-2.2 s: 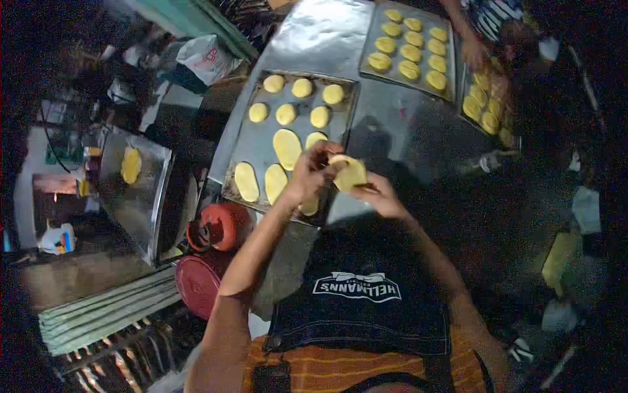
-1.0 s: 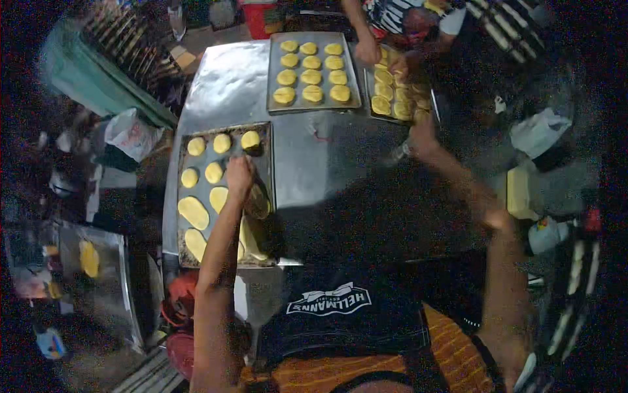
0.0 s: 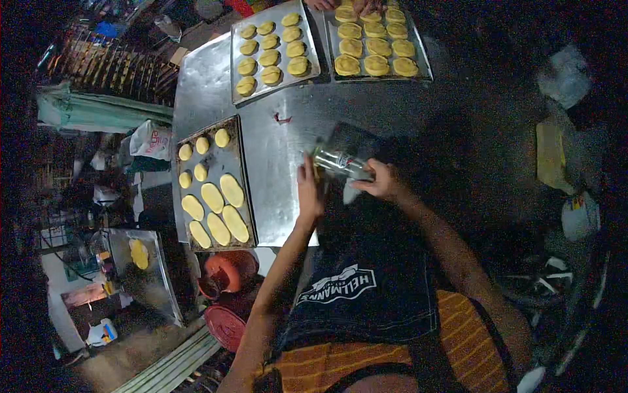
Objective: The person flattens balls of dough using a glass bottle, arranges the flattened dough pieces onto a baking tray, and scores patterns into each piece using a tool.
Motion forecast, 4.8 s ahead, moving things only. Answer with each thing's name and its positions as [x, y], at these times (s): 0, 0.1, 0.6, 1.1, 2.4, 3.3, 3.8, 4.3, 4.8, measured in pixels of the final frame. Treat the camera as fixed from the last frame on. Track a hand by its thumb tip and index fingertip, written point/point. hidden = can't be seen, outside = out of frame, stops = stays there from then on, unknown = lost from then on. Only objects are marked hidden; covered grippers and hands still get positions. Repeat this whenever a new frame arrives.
clear glass bottle: [341, 163] [331, 164] [319, 153] [323, 173] [317, 148] [381, 109] [366, 104] stops
yellow dough piece: [315, 169] [319, 171] [319, 171] [319, 171] [319, 171] [320, 170] [283, 185] [224, 162] [225, 161]
left hand: [325, 177]/[313, 156] [305, 171]/[291, 154] [298, 132]/[281, 117] [308, 158]/[302, 143] [299, 129]/[287, 113] [317, 150]/[306, 142] [266, 182]/[262, 171] [206, 160]/[205, 154] [199, 173]/[189, 163]
right hand: [353, 185]/[363, 174] [342, 183]/[354, 171] [330, 158]/[344, 144] [329, 179]/[350, 164] [323, 127]/[333, 124] [377, 95]/[383, 81] [302, 179]/[294, 139] [222, 174]/[225, 176] [275, 148]/[268, 139]

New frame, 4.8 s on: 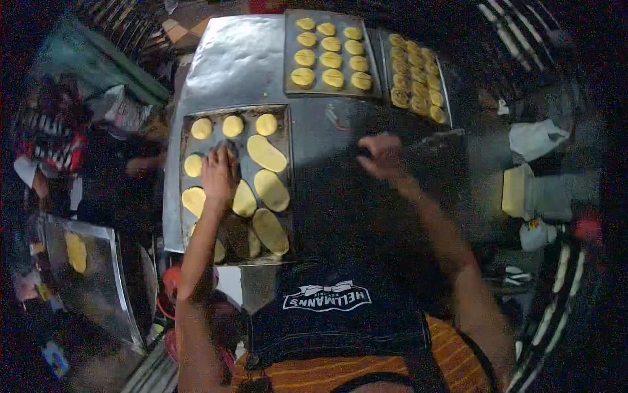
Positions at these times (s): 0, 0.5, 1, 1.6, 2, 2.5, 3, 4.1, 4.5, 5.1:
clear glass bottle: [437, 140] [438, 154] [425, 185] [394, 184] [385, 176] [385, 180] [386, 180] [427, 144] [442, 160] [440, 154]
yellow dough piece: [227, 160] [339, 176] [380, 176] [388, 174] [394, 171] [394, 171] [394, 171] [391, 180] [373, 181] [318, 188]
left hand: [234, 160]/[224, 144] [352, 181]/[342, 172] [387, 180]/[376, 169] [377, 165]/[371, 151] [376, 156]/[369, 138] [385, 163]/[380, 148] [384, 159]/[381, 139] [392, 170]/[390, 153] [374, 168]/[372, 153] [312, 179]/[308, 171]
right hand: [364, 156]/[363, 146] [447, 166]/[452, 158] [432, 204]/[435, 197] [410, 196]/[411, 187] [398, 179]/[403, 173] [401, 183]/[402, 173] [411, 173]/[412, 187] [448, 139]/[450, 144] [456, 148]/[464, 144] [330, 209]/[320, 194]

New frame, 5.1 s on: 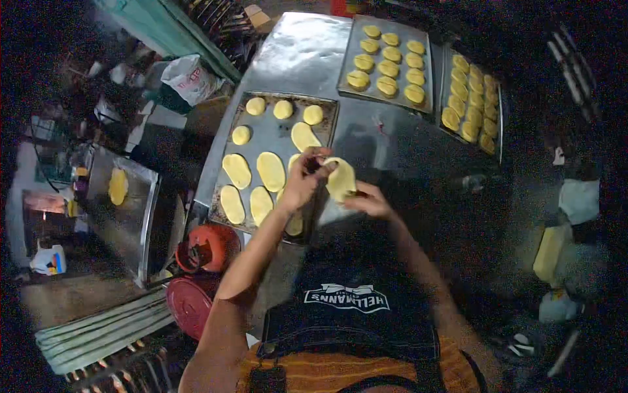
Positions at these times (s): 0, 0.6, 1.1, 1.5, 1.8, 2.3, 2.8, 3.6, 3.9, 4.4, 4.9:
clear glass bottle: [477, 182] [477, 182] [460, 183] [472, 193] [459, 208] [438, 204] [411, 198] [408, 185] [411, 185] [405, 219] [433, 164]
yellow dough piece: [339, 180] [279, 139] stops
yellow dough piece: [240, 135] [240, 135] [248, 132] [351, 181] [406, 186] [412, 195] [414, 200] stops
left hand: [330, 166]/[329, 158] [264, 128]/[260, 114] [251, 140]/[245, 129] [363, 181]/[361, 166] [412, 198]/[406, 183] [410, 208]/[411, 187] [407, 168]/[402, 156] [410, 162]/[406, 139] [410, 153]/[403, 131] [406, 206]/[402, 193] [404, 138]/[399, 126]
right hand: [345, 202]/[340, 186] [287, 154]/[291, 155] [460, 160]/[463, 154] [486, 207]/[495, 203] [476, 236]/[481, 232] [453, 229]/[456, 223] [430, 210]/[433, 203] [426, 177]/[434, 180] [439, 174]/[442, 187] [429, 204]/[431, 202] [459, 167]/[459, 162]

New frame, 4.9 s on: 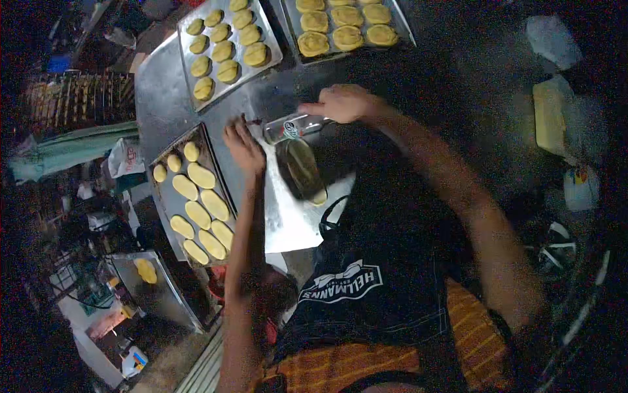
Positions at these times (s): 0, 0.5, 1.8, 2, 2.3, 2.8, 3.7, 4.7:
clear glass bottle: [292, 128] [352, 98] hidden hidden hidden hidden hidden [336, 93]
yellow dough piece: [302, 170] [305, 171] [170, 200] stops
left hand: [247, 126]/[240, 116] [292, 152]/[283, 137] [157, 210]/[152, 205] [165, 224]/[162, 220] [175, 245]/[172, 239] [188, 337]/[136, 345] [196, 344]/[148, 361] [203, 213]/[196, 204]
right hand: [309, 119]/[316, 106] [340, 76]/[338, 50] [164, 207]/[163, 204] [112, 206]/[118, 204] [79, 226]/[82, 225] [88, 284]/[91, 285] [99, 279]/[103, 272] [319, 206]/[309, 176]

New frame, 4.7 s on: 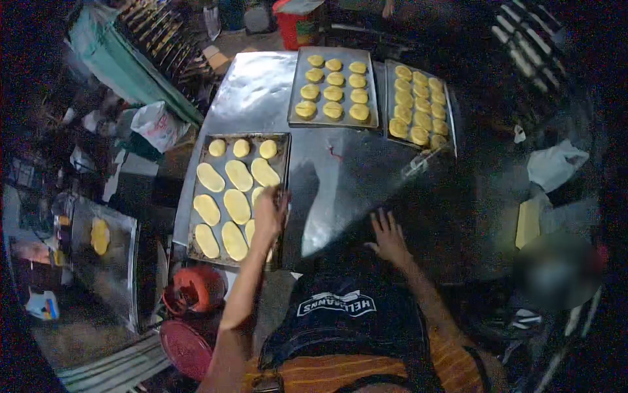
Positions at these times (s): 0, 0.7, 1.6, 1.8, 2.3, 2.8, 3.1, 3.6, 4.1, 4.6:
clear glass bottle: [420, 164] [422, 161] [400, 217] [398, 209] [375, 198] [373, 191] [370, 186] [367, 224] [375, 174] [436, 182]
yellow dough piece: [268, 148] [278, 144] [379, 199] [381, 201] [384, 195] [384, 195] [384, 195] [384, 195] [384, 195] [370, 200]
left hand: [286, 196]/[281, 185] [287, 148]/[282, 148] [376, 210]/[378, 193] [375, 212]/[373, 191] [370, 179]/[368, 165] [364, 169]/[358, 148] [366, 159]/[361, 137] [364, 215]/[363, 203] [370, 136]/[365, 123] [366, 190]/[364, 179]
right hand: [367, 243]/[373, 214] [432, 159]/[435, 144] [403, 239]/[411, 227] [400, 229]/[409, 219] [379, 208]/[389, 195] [385, 185]/[391, 194] [387, 179]/[392, 187] [376, 226]/[387, 219] [387, 172]/[384, 173] [441, 168]/[447, 163]

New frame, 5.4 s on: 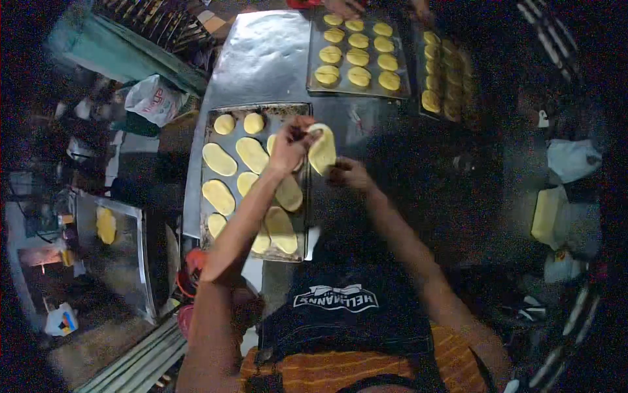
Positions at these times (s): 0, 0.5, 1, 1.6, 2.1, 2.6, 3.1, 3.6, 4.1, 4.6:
clear glass bottle: [461, 165] [450, 158] [456, 179] [459, 199] [445, 203] [436, 196] [437, 193] [428, 193] [412, 214] [421, 157]
yellow dough piece: [321, 148] [290, 123] stops
yellow dough piece: [253, 123] [251, 124] [259, 127] [402, 185] [400, 189] [404, 191] [406, 183] [411, 192] stops
left hand: [315, 136]/[313, 124] [271, 111]/[265, 100] [272, 128]/[264, 109] [412, 188]/[406, 181] [405, 201]/[407, 181] [403, 203]/[406, 181] [407, 202]/[407, 179] [410, 164]/[403, 144] [407, 212]/[407, 194] [402, 138]/[404, 112]
right hand: [332, 173]/[326, 162] [306, 148]/[309, 147] [455, 146]/[457, 135] [458, 217]/[466, 206] [442, 226]/[448, 216] [437, 220]/[444, 210] [437, 215]/[444, 205] [426, 202]/[432, 191] [410, 227]/[422, 208] [429, 157]/[436, 172]

